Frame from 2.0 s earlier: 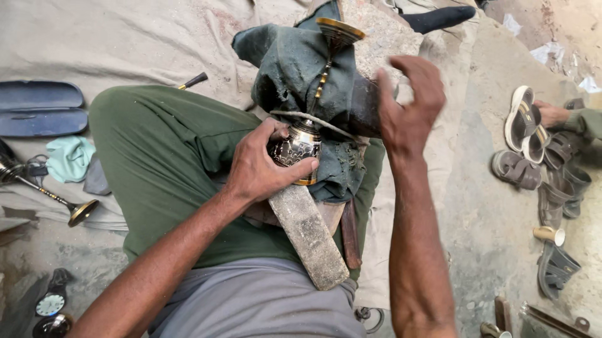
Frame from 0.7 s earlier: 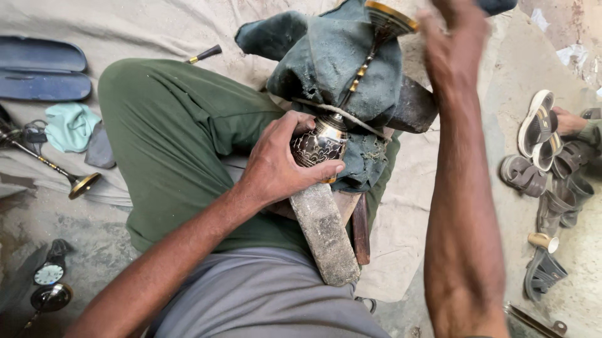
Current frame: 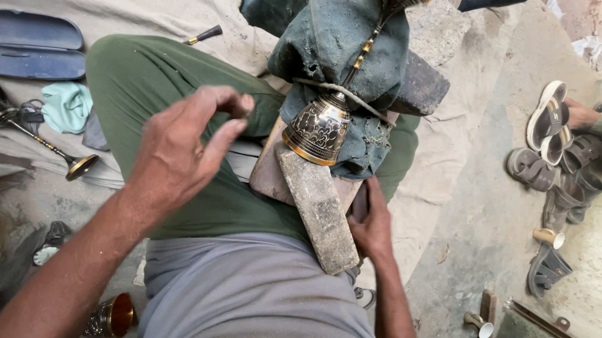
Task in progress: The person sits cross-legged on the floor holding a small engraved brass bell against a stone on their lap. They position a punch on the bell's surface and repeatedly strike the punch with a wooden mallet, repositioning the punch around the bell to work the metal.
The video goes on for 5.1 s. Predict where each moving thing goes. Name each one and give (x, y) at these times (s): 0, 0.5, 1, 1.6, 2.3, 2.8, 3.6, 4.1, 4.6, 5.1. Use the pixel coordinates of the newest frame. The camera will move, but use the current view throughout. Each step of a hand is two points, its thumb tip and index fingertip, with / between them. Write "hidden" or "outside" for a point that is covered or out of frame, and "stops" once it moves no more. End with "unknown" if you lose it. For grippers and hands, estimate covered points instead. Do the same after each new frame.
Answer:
small rust-brown punch: (241, 105) (325, 90) (360, 125) (350, 108) (363, 114) (361, 118) (366, 126) (367, 129) (366, 129) (368, 134)
flat dark wooden mallet stick: (360, 208) (381, 199) (481, 202) (482, 139) (455, 151) (452, 143) (443, 161) (456, 153) (518, 157) (438, 171)
left hand: (238, 122)/(237, 97) (321, 126)/(327, 86) (347, 142)/(362, 109) (342, 133)/(359, 96) (344, 135)/(365, 97) (344, 140)/(369, 99) (346, 145)/(378, 104) (348, 149)/(381, 111) (345, 148)/(380, 111) (348, 149)/(385, 115)
right hand: (344, 212)/(372, 171) (361, 221)/(378, 195) (418, 208)/(447, 186) (466, 191)/(484, 182) (476, 197)/(493, 172) (466, 186)/(480, 164) (455, 195)/(469, 184) (447, 197)/(461, 185) (443, 196)/(456, 189) (445, 200)/(455, 199)

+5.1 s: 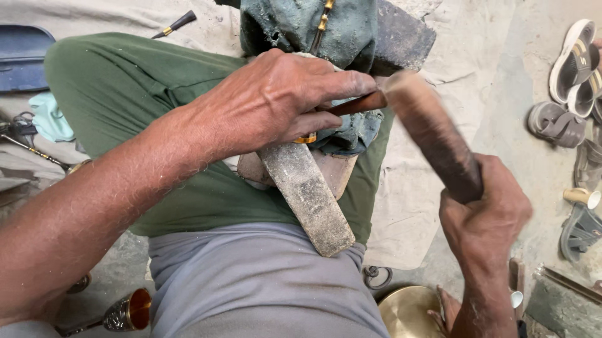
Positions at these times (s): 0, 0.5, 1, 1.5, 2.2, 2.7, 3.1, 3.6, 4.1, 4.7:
small rust-brown punch: (357, 105) (346, 73) (356, 92) (361, 95) (363, 103) (364, 108) (366, 112) (367, 112) (363, 118) (368, 123)
flat dark wooden mallet stick: (435, 136) (482, 98) (493, 91) (445, 110) (485, 127) (544, 144) (514, 155) (517, 160) (441, 159) (500, 189)
left hand: (339, 124)/(374, 81) (339, 109)/(351, 56) (339, 118)/(361, 69) (345, 122)/(372, 74) (348, 129)/(384, 87) (345, 134)/(386, 92) (347, 136)/(390, 99) (345, 136)/(389, 101) (343, 138)/(380, 104) (343, 139)/(389, 109)
right hand: (455, 168)/(465, 166) (466, 158)/(482, 149) (473, 148)/(482, 141) (462, 157)/(478, 145) (451, 175)/(473, 161) (452, 176)/(464, 165) (451, 186)/(467, 182) (444, 193)/(459, 183) (445, 193)/(459, 183) (436, 200)/(454, 194)

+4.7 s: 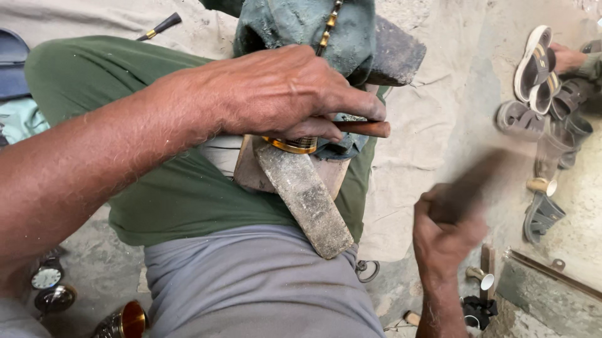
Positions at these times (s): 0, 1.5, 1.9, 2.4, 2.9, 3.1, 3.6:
small rust-brown punch: (358, 128) (361, 89) (362, 93) (365, 100) (367, 102) (367, 105) (369, 107)
flat dark wooden mallet stick: (475, 183) (468, 99) (451, 118) (501, 129) (544, 142) (540, 152) (541, 169)
left hand: (335, 143)/(377, 114) (346, 117)/(370, 71) (348, 124)/(375, 77) (350, 130)/(376, 83) (350, 132)/(385, 88) stops
right hand: (418, 195)/(434, 190) (464, 156)/(484, 137) (459, 165)/(478, 148) (452, 173)/(474, 159) (450, 176)/(464, 165) (452, 175)/(473, 168) (451, 181)/(480, 159)

